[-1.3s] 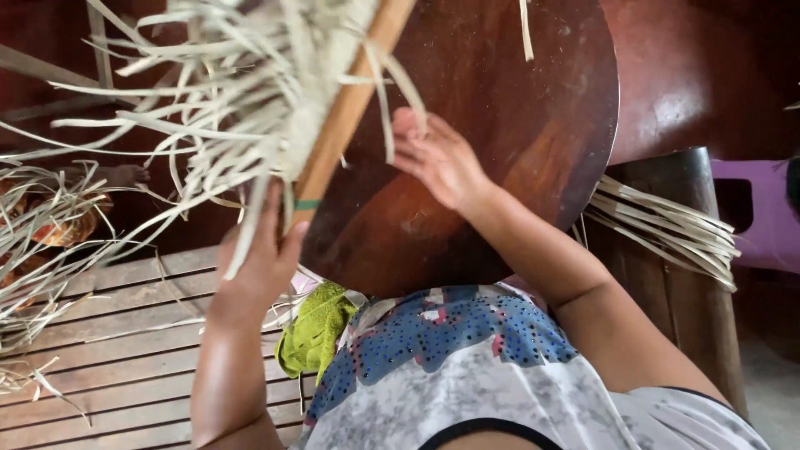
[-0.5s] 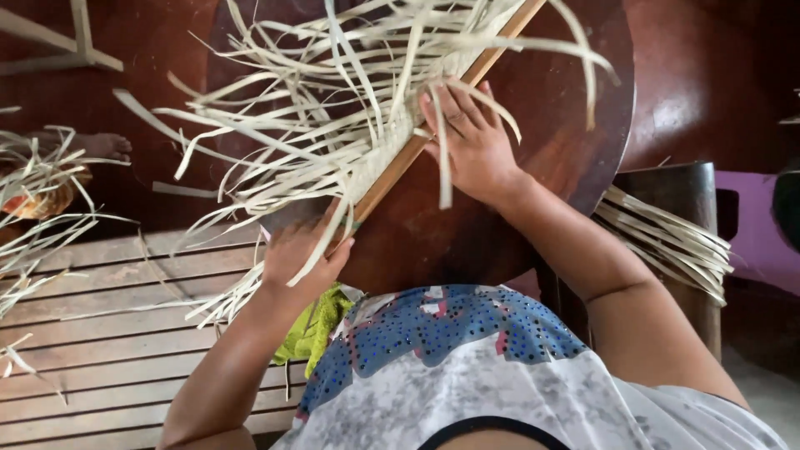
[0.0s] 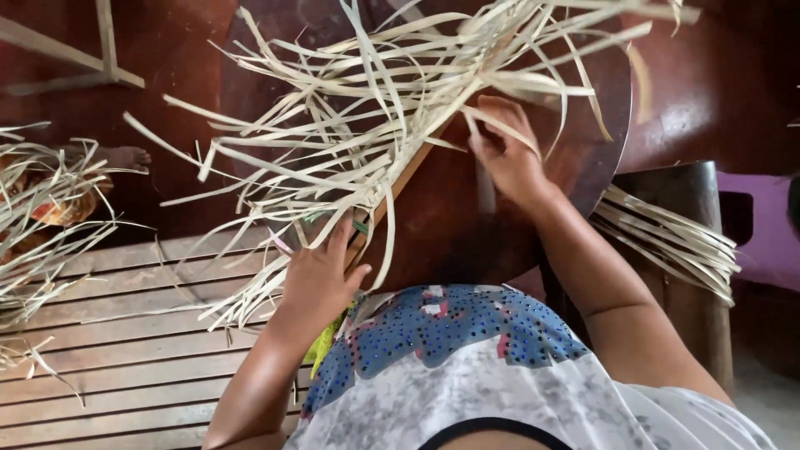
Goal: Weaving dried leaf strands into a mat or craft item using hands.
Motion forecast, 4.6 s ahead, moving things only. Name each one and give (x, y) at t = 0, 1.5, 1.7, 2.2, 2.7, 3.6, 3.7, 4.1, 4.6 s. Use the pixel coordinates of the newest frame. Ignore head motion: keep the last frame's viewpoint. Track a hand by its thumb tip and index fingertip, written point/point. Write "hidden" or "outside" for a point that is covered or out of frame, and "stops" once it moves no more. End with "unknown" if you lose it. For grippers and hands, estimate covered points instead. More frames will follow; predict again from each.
leaf weaving in a wooden clamp: (431, 115) (428, 124) (440, 125) (441, 127) (437, 142) stops
left hand: (372, 271)/(349, 218) (372, 297)/(362, 235) (343, 236)/(346, 218) (395, 201)/(390, 182) (376, 205)/(378, 181) (396, 205)/(388, 198) (393, 215)/(391, 194) (407, 187)/(394, 178) (408, 197)/(389, 177)
right hand: (473, 137)/(476, 111) (423, 181)/(427, 175) (414, 190)/(399, 175) (395, 231)/(389, 222) (454, 257)/(437, 265) (413, 144)/(416, 151) (428, 151)/(424, 137) (416, 243)/(400, 233) (421, 240)/(419, 234)

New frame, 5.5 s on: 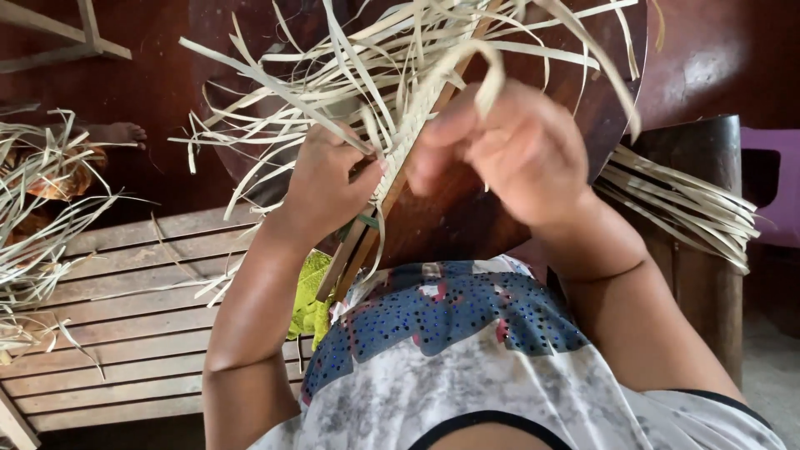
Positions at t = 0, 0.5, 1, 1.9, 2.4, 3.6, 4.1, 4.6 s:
leaf weaving in a wooden clamp: (422, 95) (422, 99) (421, 98) (426, 92) (418, 96) (420, 77) (415, 85) (414, 94)
left hand: (385, 163)/(379, 158) (389, 155)/(369, 168) (388, 160)/(382, 162) (381, 160)/(347, 179) (375, 164)/(372, 165) (363, 162)/(364, 168) (371, 145)/(365, 159) (368, 153)/(341, 173)
right hand: (524, 136)/(439, 143) (414, 181)/(410, 186) (415, 195)/(423, 188) (289, 325)/(282, 327) (395, 197)/(401, 184) (383, 166)/(372, 170) (401, 187)/(392, 191) (397, 51)/(382, 74)

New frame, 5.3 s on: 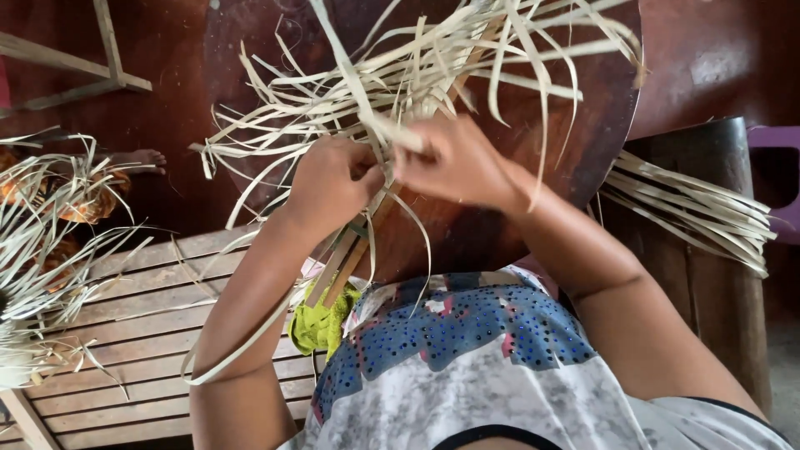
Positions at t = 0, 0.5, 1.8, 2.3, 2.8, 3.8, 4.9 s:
left hand: (383, 170)/(377, 174) (371, 163)/(357, 175) (390, 174)/(369, 177) stops
right hand: (393, 167)/(399, 165) (437, 301)/(435, 298) (385, 142)/(380, 131) (408, 157)/(398, 152) (400, 149)/(412, 143) (396, 168)/(392, 158) (399, 143)/(383, 147)

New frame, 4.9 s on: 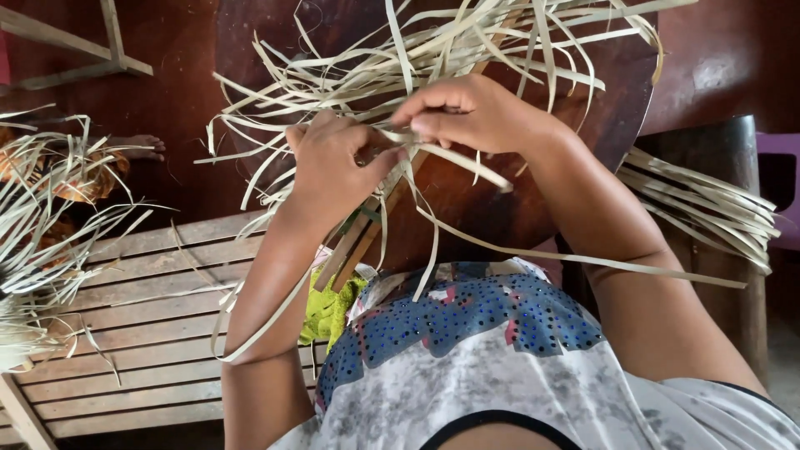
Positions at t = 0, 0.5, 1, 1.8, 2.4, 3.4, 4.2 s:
leaf weaving in a wooden clamp: (428, 94) (438, 98) (438, 97) (447, 91) (427, 95) (430, 95) (441, 91)
left hand: (403, 150)/(379, 158) (398, 151)/(391, 142) (404, 145)/(390, 143) (420, 108)/(426, 102) (406, 173)/(430, 162) (381, 87)/(383, 97) (290, 246)/(288, 255)
right hand: (417, 124)/(401, 129) (450, 122)/(459, 116) (460, 120)/(448, 108) (480, 119)/(480, 98) (374, 124)/(366, 133) (416, 175)/(414, 178) (441, 174)/(432, 169)

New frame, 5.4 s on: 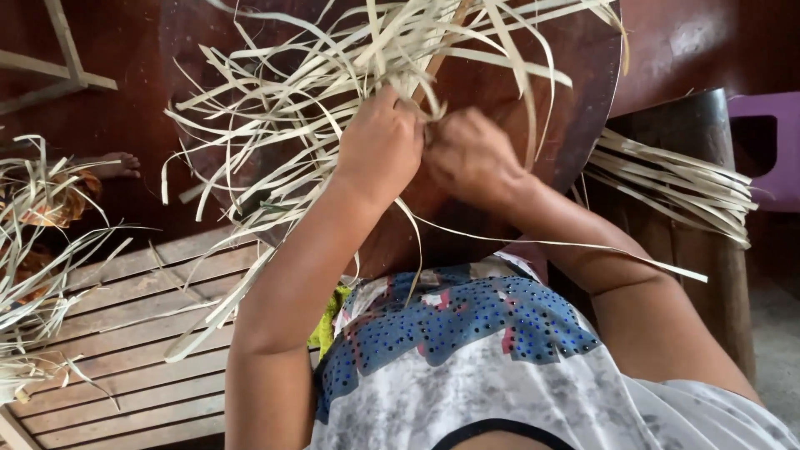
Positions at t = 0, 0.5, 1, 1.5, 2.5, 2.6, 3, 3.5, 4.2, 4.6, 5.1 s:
left hand: (422, 123)/(414, 121) (406, 129)/(413, 118) (416, 122)/(413, 124) (419, 123)/(414, 118) (390, 132)/(405, 119) (393, 130)/(406, 117) (399, 128)/(405, 120) (408, 119)/(409, 119) (408, 125)/(409, 119) (398, 122)/(408, 110) (405, 120)/(411, 110)
right hand: (431, 163)/(438, 159) (422, 128)/(422, 125) (453, 107)/(454, 104) (431, 142)/(428, 143) (445, 117)/(456, 88) (448, 114)/(460, 94) (453, 112)/(460, 101) (427, 129)/(422, 124) (423, 123)/(421, 115) (435, 122)/(417, 115) (429, 119)/(426, 120)

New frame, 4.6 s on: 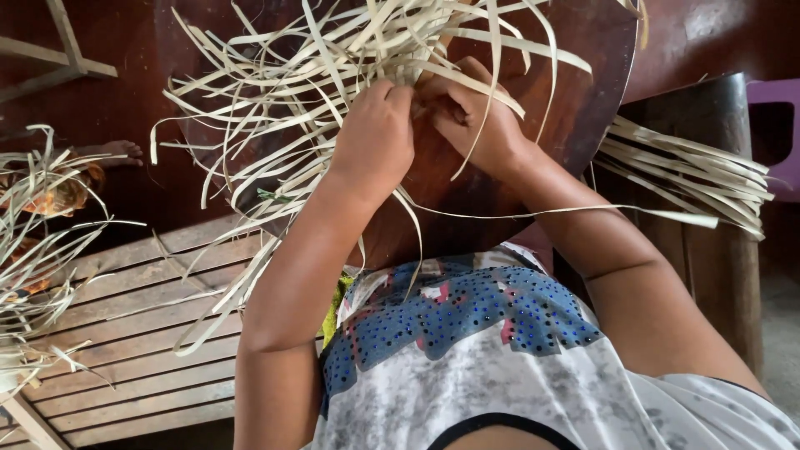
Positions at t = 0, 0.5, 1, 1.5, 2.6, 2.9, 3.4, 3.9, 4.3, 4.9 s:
leaf weaving in a wooden clamp: (394, 70) (393, 72) (397, 72) (395, 75) (382, 98) stops
left hand: (401, 109)/(411, 97) (408, 107)/(414, 97) (408, 119)/(416, 104) (411, 115)/(414, 109) (345, 153)/(331, 152) (331, 153)/(319, 166) (345, 141)/(331, 155) (352, 157)/(336, 150) (346, 171)/(340, 152) (346, 152)/(341, 140)
right hand: (439, 109)/(421, 102) (433, 106)/(429, 107) (429, 112)/(439, 106) (431, 113)/(430, 111) (495, 151)/(489, 142) (429, 112)/(418, 111) (484, 285)/(467, 285) (457, 208)/(452, 216) (355, 187)/(377, 179) (375, 157)/(370, 165)

